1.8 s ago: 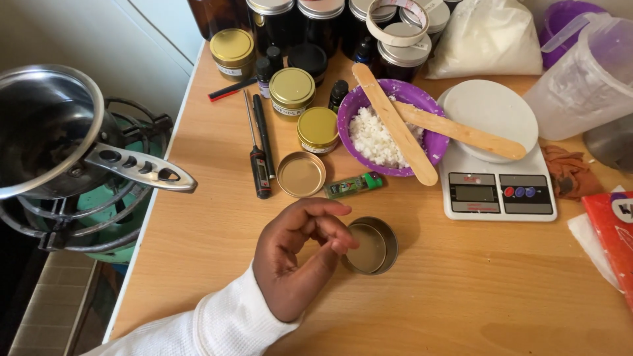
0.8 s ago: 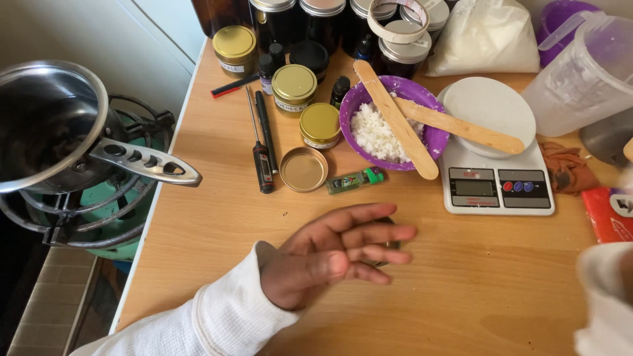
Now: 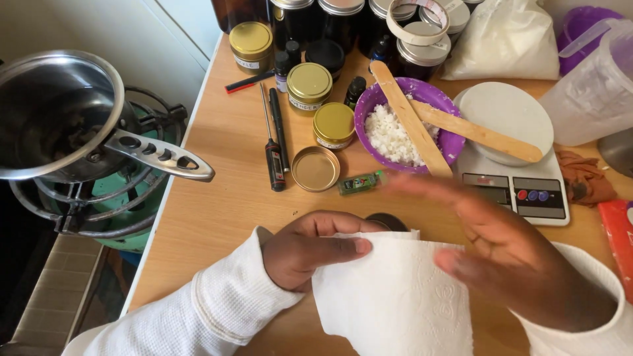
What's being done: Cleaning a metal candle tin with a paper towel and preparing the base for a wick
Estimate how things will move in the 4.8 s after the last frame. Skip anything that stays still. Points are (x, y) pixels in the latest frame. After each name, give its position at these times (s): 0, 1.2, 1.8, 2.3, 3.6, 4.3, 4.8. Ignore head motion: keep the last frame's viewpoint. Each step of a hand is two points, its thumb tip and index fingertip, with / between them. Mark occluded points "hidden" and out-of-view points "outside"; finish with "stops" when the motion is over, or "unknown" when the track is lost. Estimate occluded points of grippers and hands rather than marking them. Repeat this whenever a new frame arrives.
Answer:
white paper towel: (394, 292) (394, 205) (383, 203) (377, 202) (373, 214) (398, 240) (375, 220)
left hand: (367, 247)/(397, 240) (303, 226)/(303, 192) (329, 190)/(332, 178) (282, 156)/(298, 194) (378, 260)/(388, 218) (318, 234)/(374, 220) (326, 188)/(339, 177)
right hand: (437, 258)/(409, 190) (499, 226)/(451, 204) (436, 202)/(416, 182) (436, 192)/(412, 184) (400, 233)/(397, 205) unknown

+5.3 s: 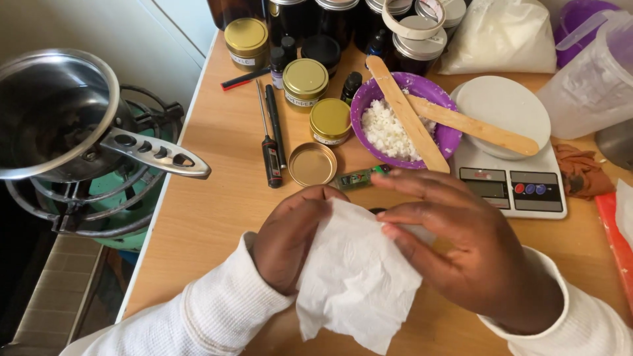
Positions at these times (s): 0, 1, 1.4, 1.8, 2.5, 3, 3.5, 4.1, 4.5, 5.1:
round metal candle tin: (378, 212) (378, 212) (378, 212) (374, 217) (369, 225) (369, 230) stops
white paper towel: (358, 277) (339, 200) (315, 176) (382, 243) (383, 255) (375, 248) (369, 233) (375, 234) (374, 230) (370, 229)
left hand: (330, 203)/(344, 209) (316, 190)/(317, 178) (298, 178)/(294, 161) (360, 234)/(361, 198) (383, 267)/(383, 181) (389, 268)/(378, 184) (382, 267)/(366, 180) (378, 271)/(365, 181) (381, 270)/(365, 181) (383, 265)/(367, 184)
right hand: (390, 235)/(380, 213) (553, 146)/(396, 150) (451, 179)/(422, 129) (408, 230)/(402, 140) (385, 300)/(361, 260) (369, 300)/(384, 279) (347, 324)/(378, 268) (358, 325)/(387, 277) (356, 308)/(389, 271) (345, 304)/(385, 270)

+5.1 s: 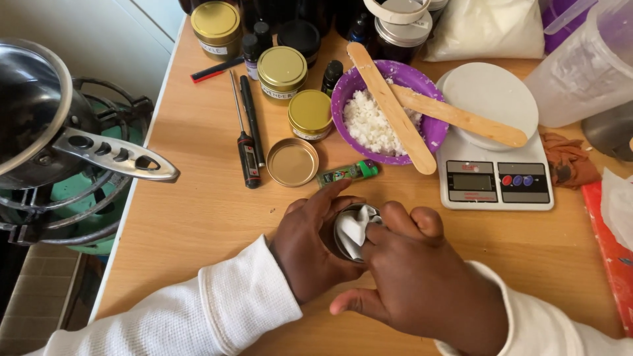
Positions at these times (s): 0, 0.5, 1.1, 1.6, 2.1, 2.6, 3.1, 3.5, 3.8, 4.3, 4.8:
round metal candle tin: (356, 232) (357, 232) (356, 232) (354, 233) (356, 232) (364, 256) (364, 256) (364, 256) (371, 252) (318, 237) (351, 225)
white paper towel: (356, 229) (350, 228) (346, 234) (355, 218) (348, 232) (389, 214) (380, 234) (404, 206) (469, 183) (360, 218) (361, 251)
left hand: (370, 267)/(352, 182) (365, 268)/(354, 186) (378, 270)/(358, 184) (365, 267)/(355, 192) (377, 264)/(354, 188) (378, 294)/(347, 180) (358, 240)/(341, 194) (347, 221)/(333, 180) (364, 292)/(371, 205) (356, 243)/(346, 182) (355, 241)/(352, 190)
right hand: (331, 311)/(372, 271) (333, 303)/(369, 273) (348, 297)/(374, 288) (325, 308)/(364, 253) (346, 272)/(365, 280) (417, 204)/(392, 189) (430, 181)/(353, 193) (421, 197)/(418, 179) (484, 156)/(483, 149) (389, 254)/(361, 236) (355, 271)/(344, 256)

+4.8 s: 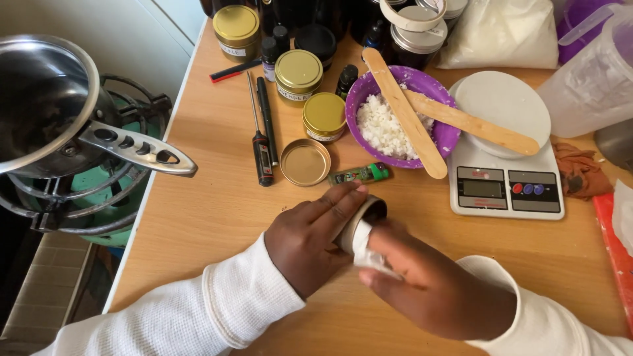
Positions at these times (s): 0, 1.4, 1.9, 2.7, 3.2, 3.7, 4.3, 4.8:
round metal candle tin: (360, 223) (351, 217) (355, 208) (361, 205) (353, 209) (341, 220) (372, 235) (361, 236)
white paper towel: (369, 249) (364, 259) (391, 224) (393, 227) (393, 231) (391, 199) (428, 243) (415, 225)
left hand: (363, 240)/(362, 189) (363, 236)/(356, 186) (363, 243)/(348, 173) (364, 248)/(355, 175) (364, 240)/(359, 199) (336, 213)/(356, 222) (339, 220)/(368, 207) (369, 295)/(353, 168)
right hand: (364, 269)/(352, 254) (354, 258)/(356, 258) (373, 233)/(379, 248) (373, 238)/(365, 242) (392, 229)/(380, 241) (357, 304)/(354, 237) (440, 189)/(369, 211) (390, 256)/(382, 233)

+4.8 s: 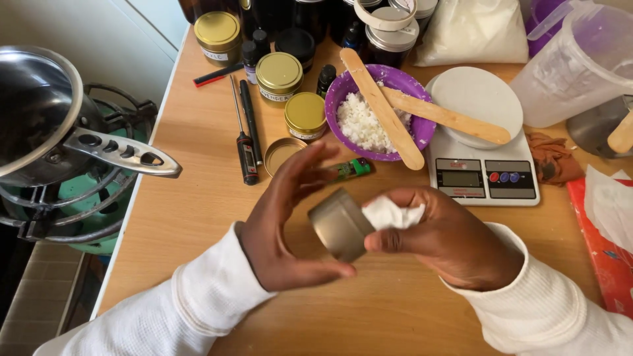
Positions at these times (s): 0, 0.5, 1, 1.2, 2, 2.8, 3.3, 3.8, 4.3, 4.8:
round metal candle tin: (341, 226) (358, 250) (368, 253) (372, 254) (394, 261) (356, 224) (363, 229) (371, 236) (342, 220) (391, 279)
white paper towel: (393, 214) (385, 184) (344, 228) (334, 238) (370, 223) (381, 188) (352, 213) (385, 218) (357, 232) (399, 248)
left hand: (347, 279)/(327, 160) (328, 247)/(336, 244) (351, 248)/(343, 256) (351, 242)/(357, 256) (344, 274)/(370, 281) (344, 237)/(347, 237) (337, 232)/(332, 247) (344, 252)/(352, 258) (341, 245)/(357, 255) (343, 281)/(376, 303)
right hand: (370, 245)/(363, 224) (391, 181)/(388, 163) (340, 266)/(330, 242) (342, 248)/(331, 201) (381, 204)/(360, 286) (383, 189)/(365, 168) (342, 248)/(313, 204) (374, 184)/(340, 208) (355, 237)/(347, 195) (356, 218)/(350, 292)

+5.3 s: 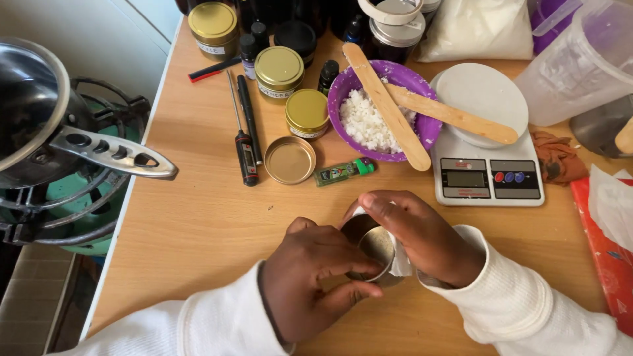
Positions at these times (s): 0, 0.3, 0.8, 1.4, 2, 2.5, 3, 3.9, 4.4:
round metal candle tin: (376, 249) (399, 281) (341, 251) (394, 287) (370, 233) (356, 238) (353, 234) (353, 242) (353, 242)
white paper towel: (398, 255) (379, 217) (351, 226) (365, 240) (390, 246) (384, 252) (387, 257) (407, 192) (367, 261)
left hand: (377, 295)/(376, 279) (364, 286)/(371, 309) (340, 248)/(355, 258) (347, 281)/(376, 312) (356, 266)/(366, 261) (363, 282)/(368, 262) (367, 298)/(369, 261) (324, 289)/(369, 212) (284, 231)/(408, 251)
right hand: (368, 197)/(350, 222) (384, 170)/(347, 196) (361, 257)/(344, 199) (371, 208)/(360, 294) (390, 195)/(353, 213) (363, 196)/(346, 214) (360, 190)/(346, 231) (435, 193)/(405, 146) (374, 278)/(359, 241)

